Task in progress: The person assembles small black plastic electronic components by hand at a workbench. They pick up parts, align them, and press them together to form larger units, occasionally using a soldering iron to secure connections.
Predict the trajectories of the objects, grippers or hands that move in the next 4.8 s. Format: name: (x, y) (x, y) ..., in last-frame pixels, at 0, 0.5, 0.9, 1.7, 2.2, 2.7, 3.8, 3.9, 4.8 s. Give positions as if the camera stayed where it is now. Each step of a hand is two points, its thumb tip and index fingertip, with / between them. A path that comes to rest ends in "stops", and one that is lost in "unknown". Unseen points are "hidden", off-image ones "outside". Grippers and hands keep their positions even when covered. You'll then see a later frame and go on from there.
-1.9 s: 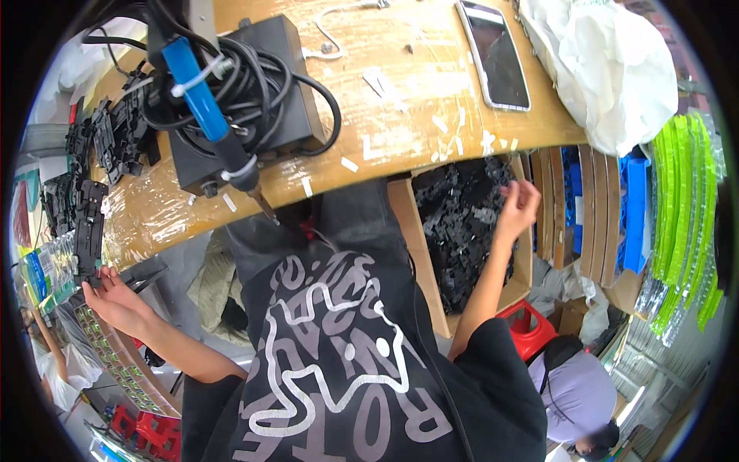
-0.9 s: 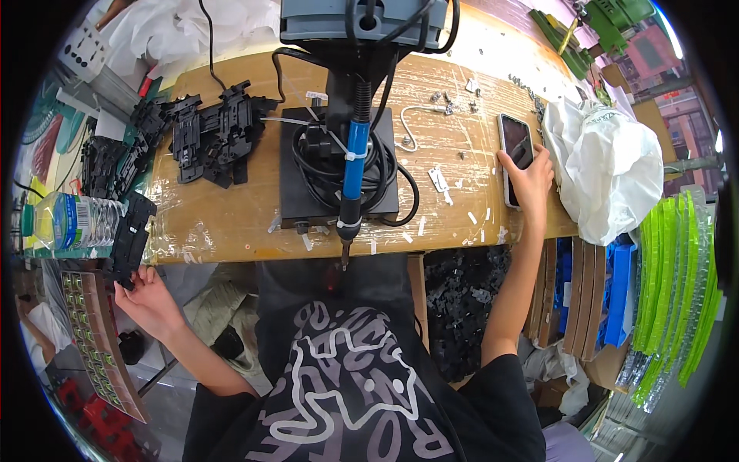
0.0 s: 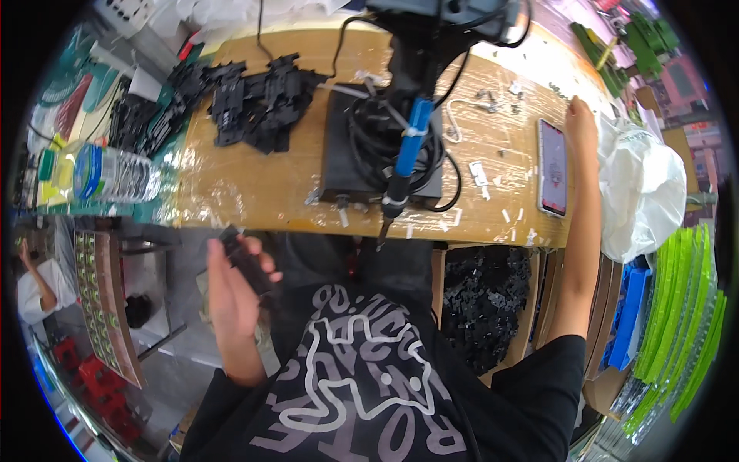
black plastic chassis plate: (248, 266) (342, 311) (351, 347) (357, 337) (395, 329) (407, 336) (406, 346) (400, 351) (367, 303)
small silver metal clip: hidden (474, 257) (439, 291) (441, 302) (443, 291) (445, 294) (444, 301) (437, 308) (379, 258)
left hand: (218, 240)/(241, 239) (367, 318)/(348, 285) (366, 318)/(388, 330) (354, 375)/(359, 305) (353, 381)/(367, 349) (378, 372)/(382, 392) (385, 331)/(409, 308) (394, 322)/(410, 314) (374, 273)/(368, 264)
right hand: (571, 113)/(573, 109) (474, 261)/(491, 256) (431, 298)/(447, 284) (436, 314)/(451, 299) (448, 297)/(453, 286) (449, 296)/(453, 285) (450, 300)/(458, 289) (439, 310)/(449, 297) (388, 297)/(382, 282)

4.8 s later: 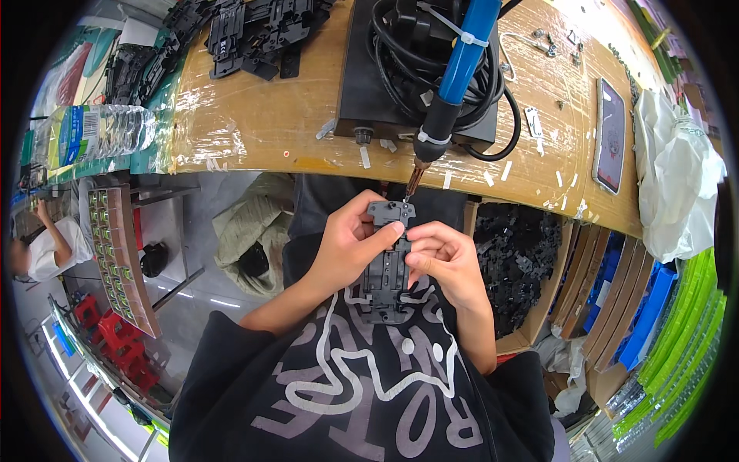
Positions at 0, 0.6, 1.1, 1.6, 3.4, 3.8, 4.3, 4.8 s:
black plastic chassis plate: (387, 261) (388, 260) (389, 259) (390, 258) (389, 250) (388, 250) (427, 249) hidden
left hand: (398, 226)/(393, 214) (398, 223)/(393, 211) (398, 222)/(393, 211) (400, 221)/(393, 209) (399, 214)/(398, 198) (399, 213)/(399, 195) (386, 222)/(383, 202) (334, 229)/(343, 215)
right hand: (412, 256)/(407, 237) (411, 253)/(408, 235) (411, 251)/(408, 234) (411, 248)/(410, 234) (413, 241)/(411, 226) (412, 240)/(410, 225) (449, 227)/(447, 217) (499, 292)/(503, 301)

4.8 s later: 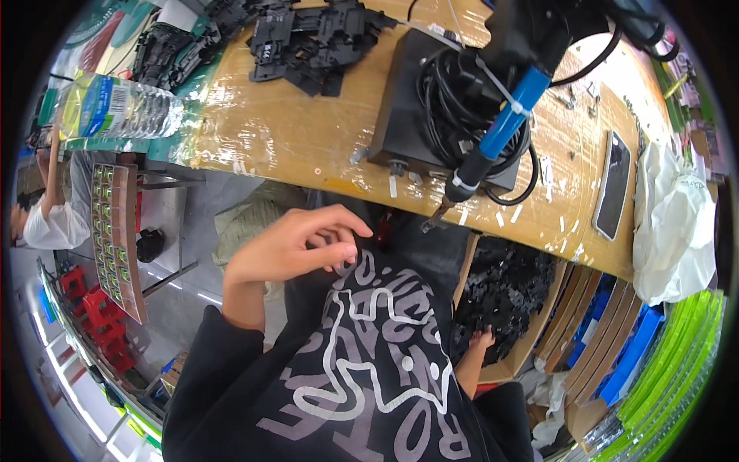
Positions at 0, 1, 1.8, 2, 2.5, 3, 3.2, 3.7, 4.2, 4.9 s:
black plastic chassis plate: hidden (275, 27) (240, 56) (241, 47) (206, 64) (83, 244) hidden hidden hidden hidden
left hand: (353, 249)/(362, 236) (269, 61)/(252, 37) (261, 79)/(240, 59) (262, 76)/(242, 59) (243, 71)/(232, 67) (167, 278)/(129, 231) unknown
right hand: (489, 322)/(492, 330) (639, 136)/(639, 121) (627, 107)/(624, 99) (622, 108)/(618, 98) (611, 98)/(609, 95) (614, 149)/(617, 146) (611, 187)/(615, 183) (572, 238)/(575, 234) (560, 248)/(606, 245) unknown

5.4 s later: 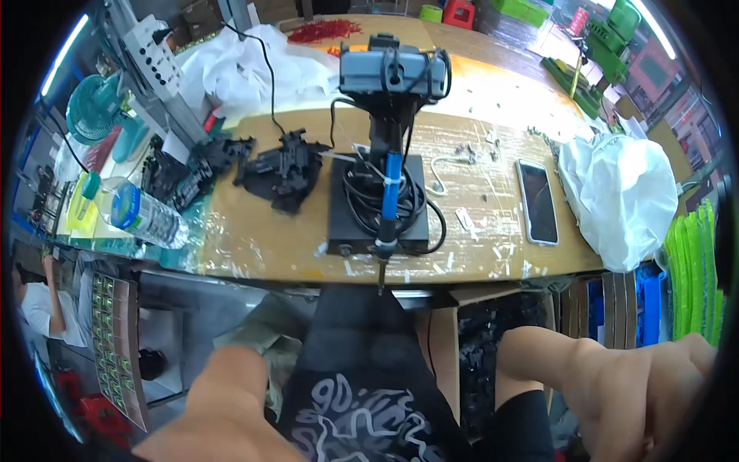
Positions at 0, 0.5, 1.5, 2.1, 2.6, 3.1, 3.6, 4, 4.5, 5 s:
black plastic chassis plate: hidden hidden (312, 304) (314, 335) (325, 350) (369, 395) (375, 353) (376, 339) (381, 340) (382, 340)
small silver metal clip: hidden hidden (405, 331) (389, 328) (396, 333) (415, 360) (377, 311) (377, 296) (383, 297) (384, 295)

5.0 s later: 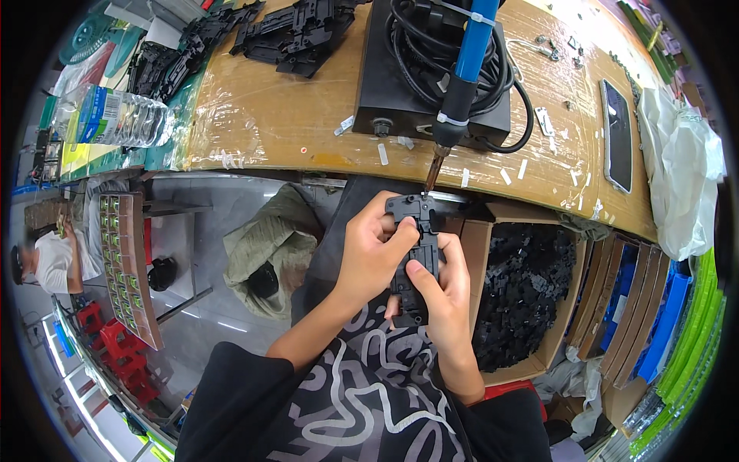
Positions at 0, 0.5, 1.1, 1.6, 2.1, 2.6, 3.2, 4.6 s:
left hand: (413, 222)/(414, 208) (408, 215)/(410, 200) (413, 213)/(414, 201) (411, 216)/(412, 202) (412, 233)/(411, 224) (409, 268)/(415, 262) unknown
right hand: (412, 264)/(418, 240) (409, 256)/(415, 238) (416, 255)/(420, 235) (414, 256)/(419, 238) (433, 256)/(437, 244) (525, 282)/(523, 286) unknown

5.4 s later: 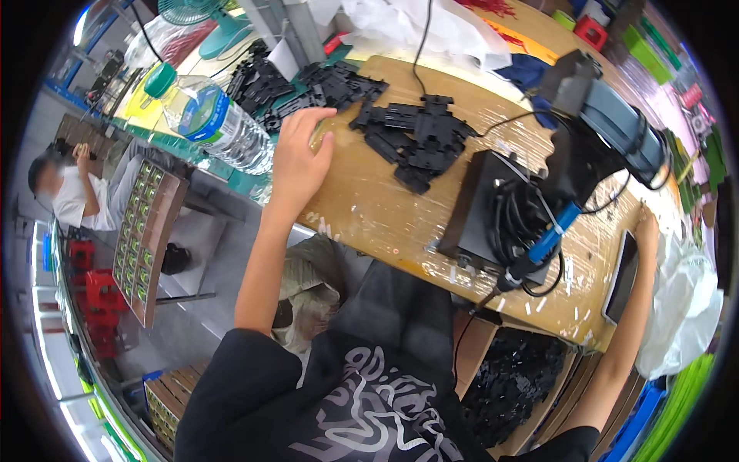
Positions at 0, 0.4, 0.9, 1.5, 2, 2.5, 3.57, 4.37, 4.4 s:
black plastic chassis plate: (293, 106) (292, 101) (303, 98) (391, 307) (446, 356) (462, 357) (459, 358) (442, 333) (442, 333)
small silver metal clip: hidden hidden hidden hidden (512, 362) (486, 358) (494, 353) (486, 344) (485, 344)
left hand: (327, 137)/(330, 113) (314, 114)/(315, 81) (310, 100)/(309, 72) (398, 288)/(390, 247) (458, 346)/(464, 317) (473, 363)/(468, 341) (470, 359)/(469, 337) (422, 313)/(415, 287) (422, 313)/(414, 288)
right hand: (645, 218)/(645, 205) (647, 218)/(645, 199) (640, 215)/(636, 209) (615, 278)/(620, 271) (503, 359)/(517, 362) (481, 361)/(500, 355) (486, 357)/(501, 354) (480, 350)/(495, 345) (481, 350)/(495, 344)

